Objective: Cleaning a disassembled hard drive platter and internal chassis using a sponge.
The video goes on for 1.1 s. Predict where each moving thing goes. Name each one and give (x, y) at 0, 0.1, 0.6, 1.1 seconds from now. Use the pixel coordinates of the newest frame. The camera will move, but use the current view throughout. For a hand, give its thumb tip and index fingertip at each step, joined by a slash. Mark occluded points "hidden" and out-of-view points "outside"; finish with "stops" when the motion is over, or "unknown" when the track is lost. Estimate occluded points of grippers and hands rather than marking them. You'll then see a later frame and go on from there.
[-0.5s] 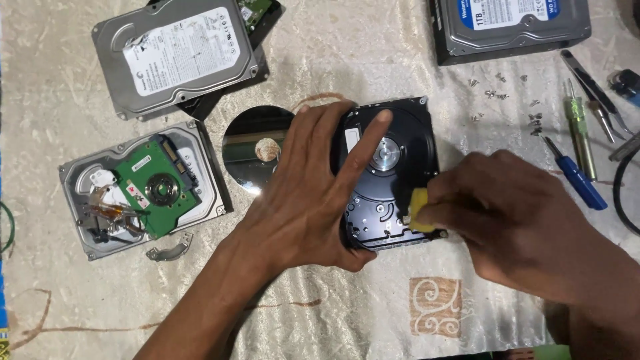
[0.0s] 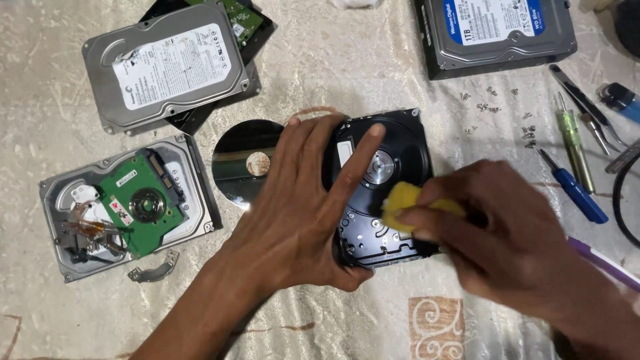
yellow sponge: (412, 208) (378, 246) (391, 252) (402, 243)
left hand: (367, 276)/(376, 133) (360, 273)/(377, 133) (379, 285)/(389, 144) (373, 279)/(382, 139)
right hand: (428, 219)/(406, 213) (407, 247)/(357, 245) (431, 258)/(377, 258) (428, 252)/(389, 250)

